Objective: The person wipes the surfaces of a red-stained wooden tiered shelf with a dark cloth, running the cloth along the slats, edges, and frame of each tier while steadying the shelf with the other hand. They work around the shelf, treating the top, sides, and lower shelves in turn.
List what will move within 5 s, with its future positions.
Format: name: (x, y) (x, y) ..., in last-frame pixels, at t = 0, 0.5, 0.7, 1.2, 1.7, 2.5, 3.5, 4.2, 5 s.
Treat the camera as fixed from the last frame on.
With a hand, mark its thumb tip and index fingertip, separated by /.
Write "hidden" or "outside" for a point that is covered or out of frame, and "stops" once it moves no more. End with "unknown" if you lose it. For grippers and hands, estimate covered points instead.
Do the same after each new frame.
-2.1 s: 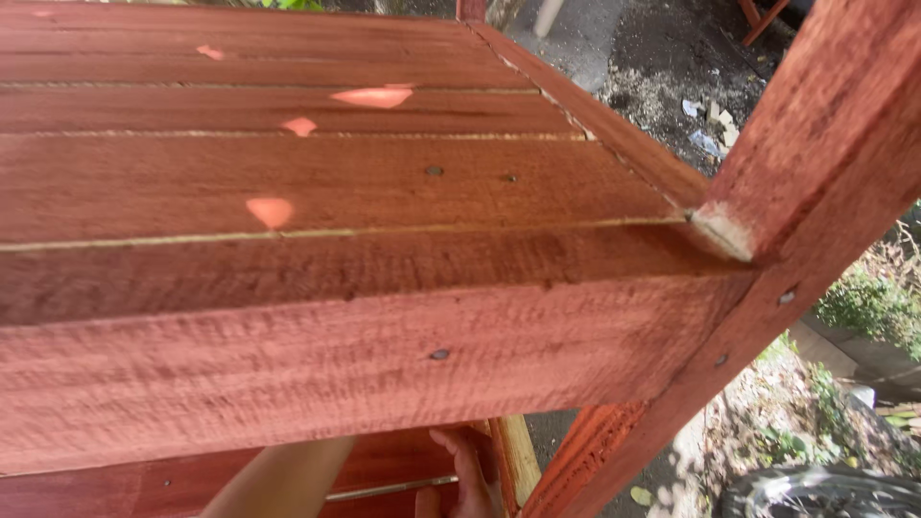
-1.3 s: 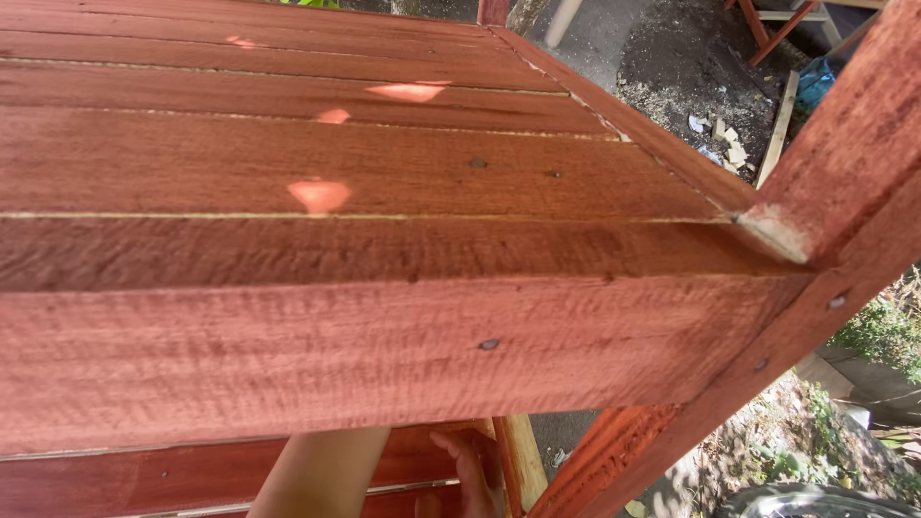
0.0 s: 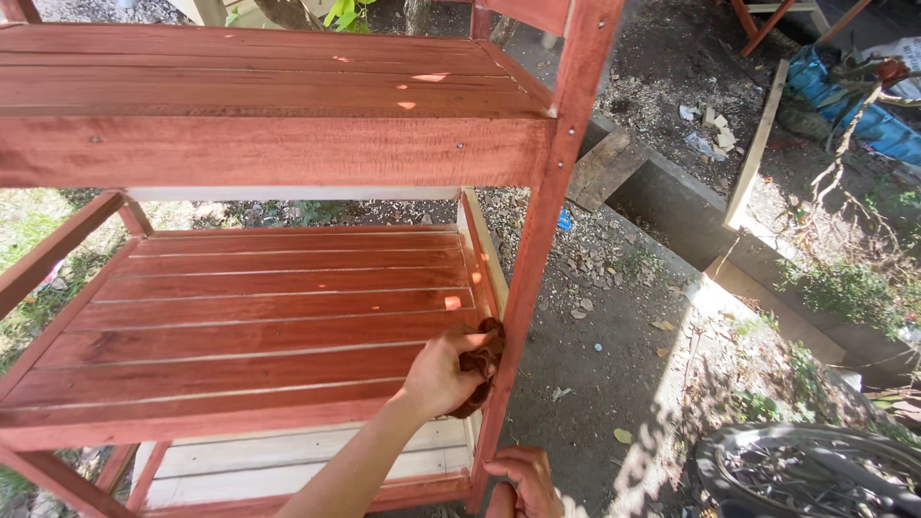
dark brown cloth: (482, 367) (531, 433) (530, 453) (598, 483) (609, 351) (554, 319) (515, 272) (507, 337) (497, 337)
left hand: (483, 373)/(488, 348) (532, 421)/(527, 381) (518, 425)/(528, 399) (541, 473)/(538, 441) (468, 378)/(464, 355) (560, 322)/(532, 301) (428, 332)/(432, 309) (452, 307)/(458, 283) (488, 319)/(460, 291)
right hand: (508, 483)/(495, 468) (528, 462)/(562, 386) (510, 460)/(541, 393) (693, 504)/(661, 467) (655, 333)/(640, 323) (646, 328)/(621, 321) (512, 278)/(521, 235) (508, 350)/(510, 316) (485, 324)/(469, 290)

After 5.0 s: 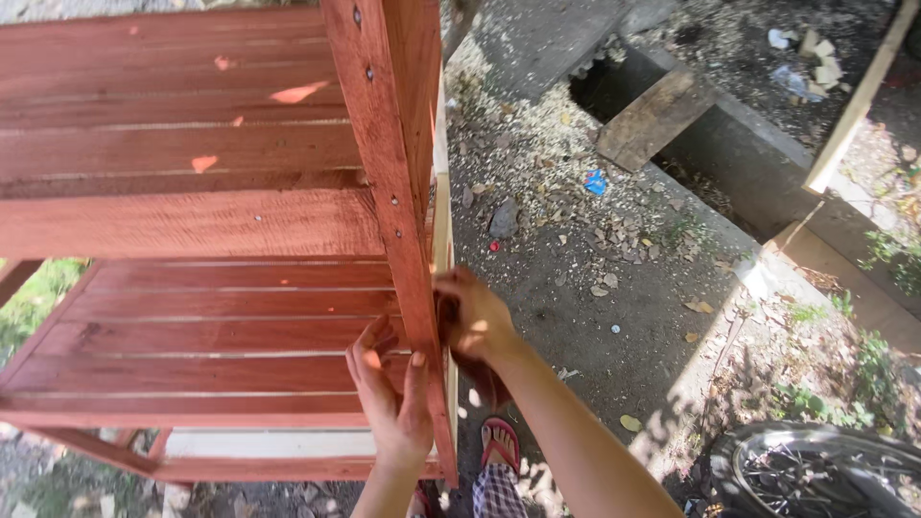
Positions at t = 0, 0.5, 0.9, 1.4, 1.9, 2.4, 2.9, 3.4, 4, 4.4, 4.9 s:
dark brown cloth: (463, 345) (446, 362) (425, 332) (427, 227) (430, 268) (422, 231) (424, 194) (470, 237) (435, 261) (428, 200) (426, 341)
left hand: (416, 351)/(386, 318) (386, 356)/(345, 319) (397, 353)/(353, 325) (404, 371)/(363, 368) (488, 334)/(484, 311) (479, 318)/(465, 286) (474, 313)/(460, 280) (465, 305)/(441, 275) (456, 302)/(441, 285) (443, 288)/(433, 260) (526, 272)/(487, 230)
right hand: (451, 330)/(436, 292) (438, 351)/(417, 305) (434, 356)/(420, 296) (417, 225)/(432, 200) (437, 271)/(415, 243) (435, 240)/(422, 208) (426, 198)/(424, 176) (474, 208)/(474, 199) (438, 253)/(424, 221) (428, 204)/(429, 184) (603, 323)/(622, 293)

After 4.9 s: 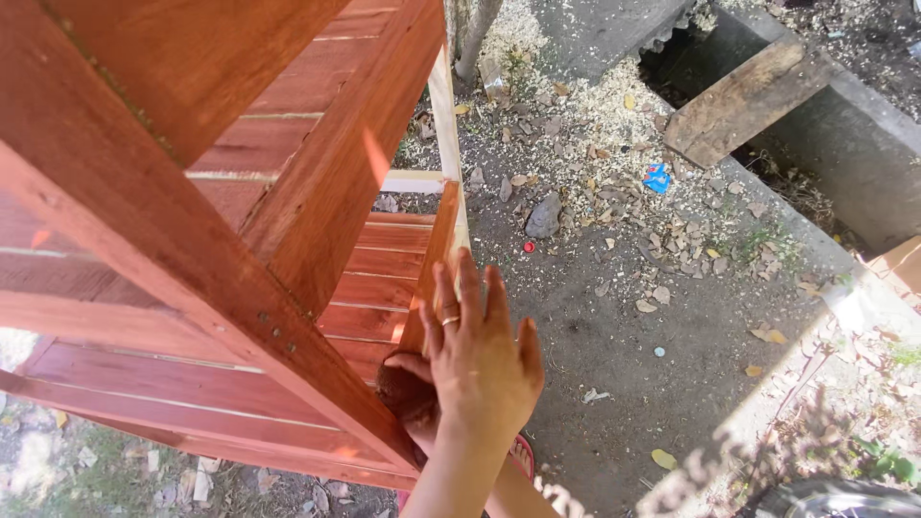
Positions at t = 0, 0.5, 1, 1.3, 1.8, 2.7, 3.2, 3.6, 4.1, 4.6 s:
dark brown cloth: (404, 388) (435, 264) (423, 395) (425, 401) (426, 392) (446, 317) (447, 315) (458, 281) (459, 280) (460, 271)
left hand: (527, 323)/(484, 266) (597, 364)/(560, 291) (605, 371)/(574, 300) (555, 355)/(517, 292) (585, 371)/(550, 302) (467, 353)/(423, 309) (428, 352)/(395, 309) (409, 342)/(398, 306) (454, 327)/(435, 289) (444, 325)/(431, 293)
right hand: (621, 393)/(653, 357) (422, 253)/(436, 223) (418, 362)/(431, 334) (423, 373)/(436, 345) (429, 352)/(442, 327) (430, 281)/(436, 264) (445, 326)/(445, 298) (460, 270)/(460, 234) (463, 286)/(455, 251) (467, 260)/(460, 224)

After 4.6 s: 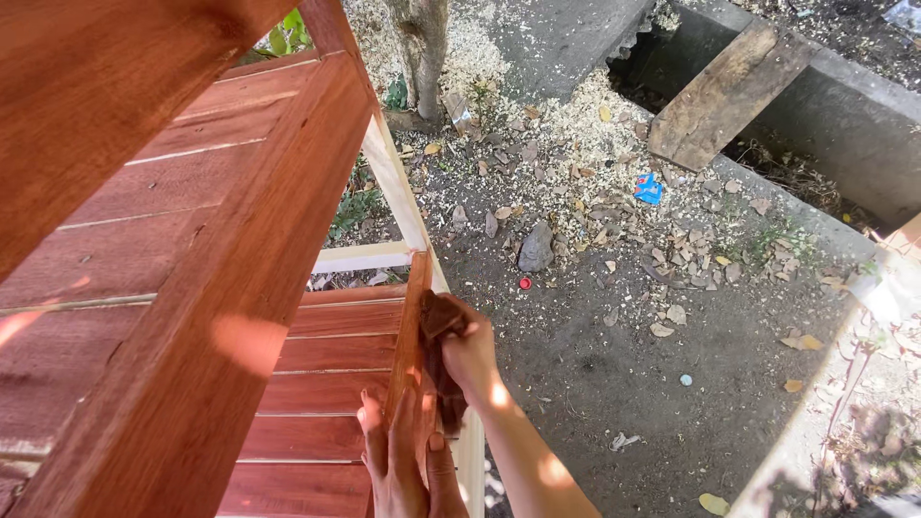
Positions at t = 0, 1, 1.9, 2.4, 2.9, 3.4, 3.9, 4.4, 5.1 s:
dark brown cloth: (442, 342) (425, 448) (422, 490) (418, 318) outside outside hidden outside outside
left hand: (425, 430)/(406, 386) (372, 476)/(376, 415) outside outside outside outside unknown
right hand: (448, 328)/(434, 287) (431, 449)/(424, 407) (432, 484)/(402, 451) (424, 323)/(430, 308) (458, 498)/(466, 450) outside unknown

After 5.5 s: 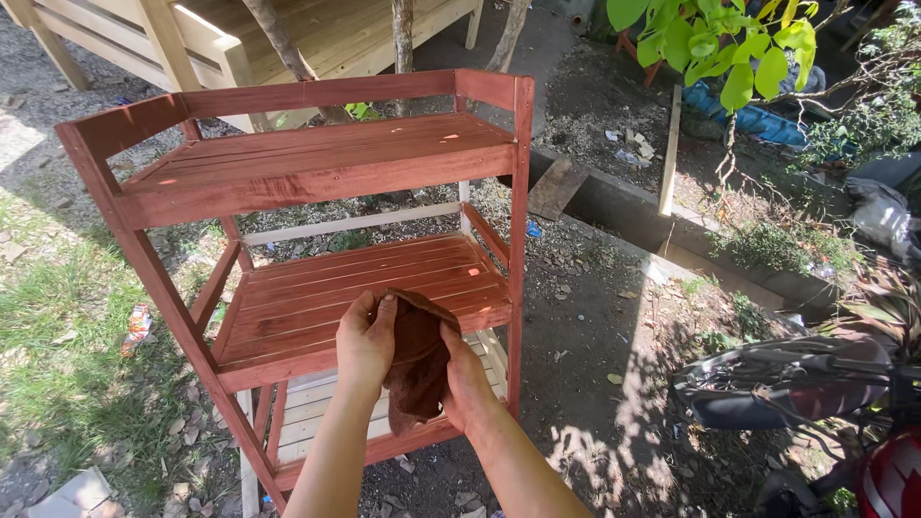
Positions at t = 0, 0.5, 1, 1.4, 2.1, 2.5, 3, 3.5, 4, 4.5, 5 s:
dark brown cloth: (417, 357) (470, 327) (565, 330) (621, 327) (633, 269) (599, 286) (586, 278) (522, 314) (508, 316) (494, 312) (534, 333)
left hand: (389, 297)/(389, 312) (448, 303)/(444, 308) (558, 289)/(555, 297) (610, 271)/(600, 274) (630, 232)/(640, 238) (588, 235)/(602, 238) (496, 278)/(493, 276) (480, 298)/(473, 296) (475, 292)/(469, 292) (483, 297)/(456, 300) (481, 304)/(464, 304)
right hand: (445, 324)/(422, 320) (501, 303)/(484, 292) (613, 304)/(591, 277) (673, 292)/(655, 283) (635, 284)/(636, 269) (593, 280)/(593, 267) (598, 266)/(602, 262) (509, 304)/(504, 293) (492, 315)/(479, 314) (486, 320)/(477, 319) (509, 316)/(502, 314)

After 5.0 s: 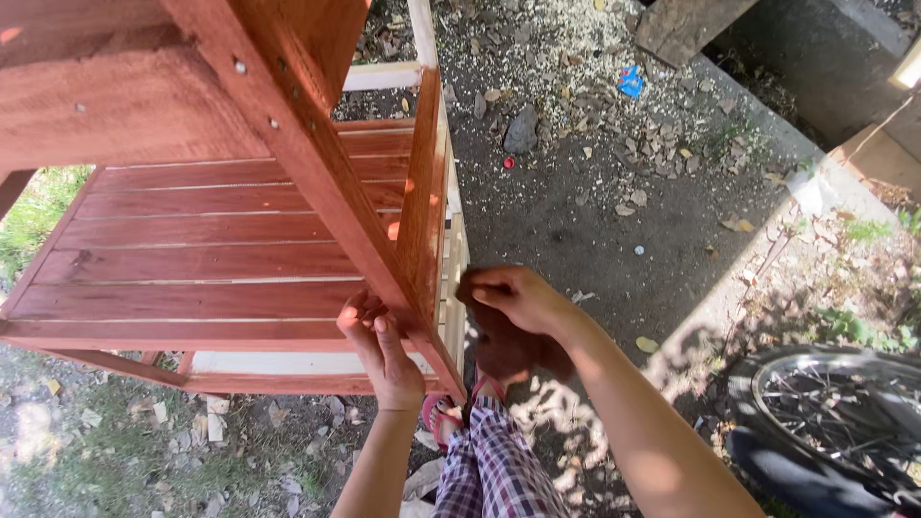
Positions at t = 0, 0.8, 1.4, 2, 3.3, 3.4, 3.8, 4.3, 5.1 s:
dark brown cloth: (507, 334) (450, 250) (443, 199) (437, 153) (479, 185) (485, 186) (445, 212) (446, 148) (432, 301)
left hand: (376, 321)/(363, 299) (480, 348)/(480, 324) (472, 275)/(468, 252) (474, 219)/(461, 192) (489, 226)/(492, 208) (494, 223)/(496, 206) (490, 212)/(492, 198) (472, 244)/(476, 229) (425, 360)/(421, 339)
right hand: (472, 298)/(468, 286) (418, 215)/(424, 203) (433, 265)/(408, 265) (418, 149)/(424, 135) (468, 189)/(444, 157) (464, 187)/(438, 156) (455, 225)/(439, 205) (457, 167)/(427, 136) (454, 323)/(413, 294)

